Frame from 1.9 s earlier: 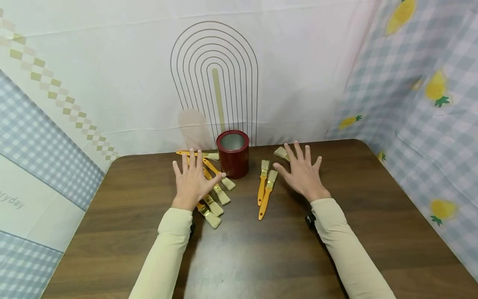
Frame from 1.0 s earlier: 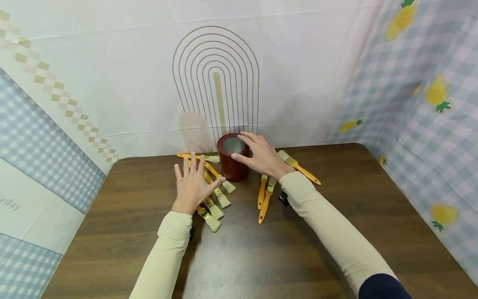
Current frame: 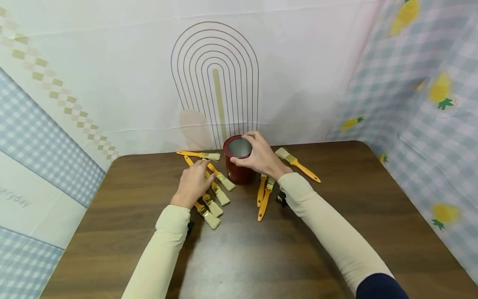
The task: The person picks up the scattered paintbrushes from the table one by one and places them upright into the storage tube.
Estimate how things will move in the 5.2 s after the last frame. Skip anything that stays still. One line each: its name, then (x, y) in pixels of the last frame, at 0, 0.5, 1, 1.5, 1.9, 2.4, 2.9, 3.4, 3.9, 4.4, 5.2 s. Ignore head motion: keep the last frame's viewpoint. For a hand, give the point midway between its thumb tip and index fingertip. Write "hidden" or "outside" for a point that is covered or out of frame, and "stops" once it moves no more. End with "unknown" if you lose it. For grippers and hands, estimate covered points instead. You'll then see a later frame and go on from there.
dark red cylindrical storage tube: (240, 159) (249, 163) stops
yellow-handled paintbrush: (219, 174) (219, 175) (221, 175) (216, 176) (208, 165) (214, 148) (224, 124) (238, 128) (246, 141) (248, 153) (249, 156)
left hand: (215, 167) (218, 172) (221, 175) (215, 174) (207, 168) (216, 151) (226, 119) (239, 122) (245, 129) (248, 139) (221, 148)
right hand: (238, 147) (250, 149) stops

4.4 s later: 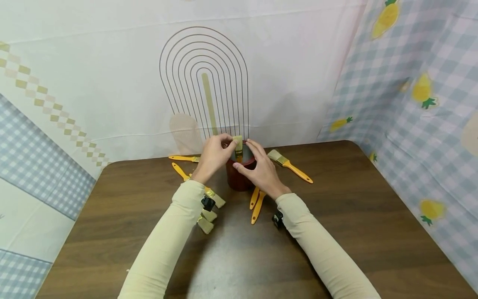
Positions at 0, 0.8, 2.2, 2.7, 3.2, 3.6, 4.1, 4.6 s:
yellow-handled paintbrush: (200, 220) (200, 220) (193, 222) (203, 212) (206, 198) (203, 173) (212, 136) (220, 132)
left hand: (238, 142) (211, 153) (189, 220) (200, 213) (208, 202) (209, 178) (216, 136) (221, 124)

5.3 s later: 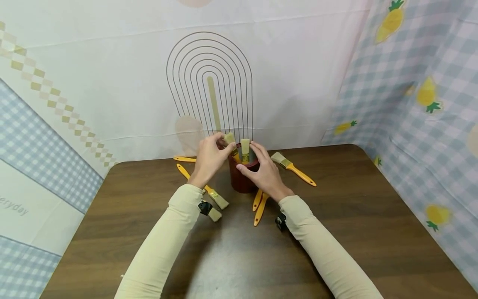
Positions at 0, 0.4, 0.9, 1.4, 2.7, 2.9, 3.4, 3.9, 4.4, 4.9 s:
yellow-handled paintbrush: (213, 213) (213, 213) (213, 213) (202, 202) (206, 180) (205, 163) (216, 133) (236, 130) (243, 142) (247, 154)
left hand: (234, 144) (237, 144) (217, 154) (199, 194) (209, 183) (209, 168) (219, 132) (237, 124) (244, 134) (249, 146)

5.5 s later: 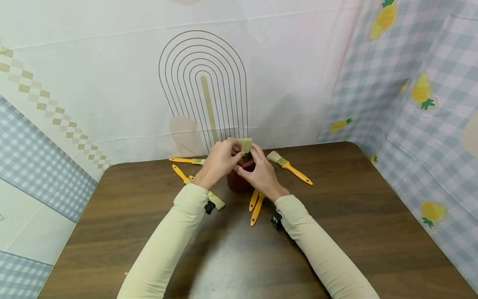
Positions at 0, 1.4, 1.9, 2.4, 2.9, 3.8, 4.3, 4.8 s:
yellow-handled paintbrush: (185, 179) (185, 179) (185, 181) (182, 191) (184, 196) (184, 170) (196, 153) (209, 139)
left hand: (245, 151) (202, 169) (186, 176) (184, 189) (187, 196) (190, 171) (203, 155) (212, 135)

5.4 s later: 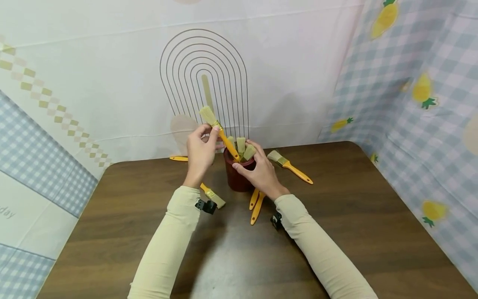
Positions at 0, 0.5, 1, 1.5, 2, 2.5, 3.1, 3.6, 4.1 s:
yellow-handled paintbrush: (222, 135) (229, 152) (236, 158) stops
yellow-handled paintbrush: (207, 191) (207, 191) (207, 191) (207, 189) (204, 190) (192, 195) (194, 194) (198, 177) (209, 140)
left hand: (221, 128) (226, 140) (213, 148) (202, 177) (194, 198) (196, 193) (198, 195) (201, 172) (211, 136)

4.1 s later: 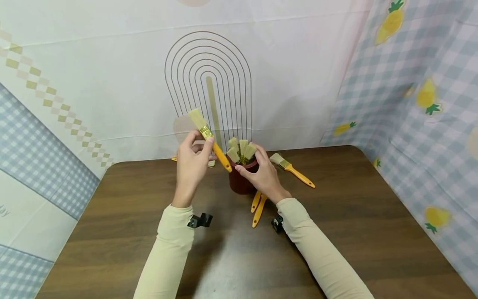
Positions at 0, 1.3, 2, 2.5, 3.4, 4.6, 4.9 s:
yellow-handled paintbrush: (211, 141) (245, 154) (247, 159) stops
yellow-handled paintbrush: (175, 159) (175, 159) (175, 159) (193, 159) (190, 180) (194, 198) (191, 190)
left hand: (214, 137) (248, 153) (229, 145) (193, 152) (191, 183) (198, 198) (197, 186)

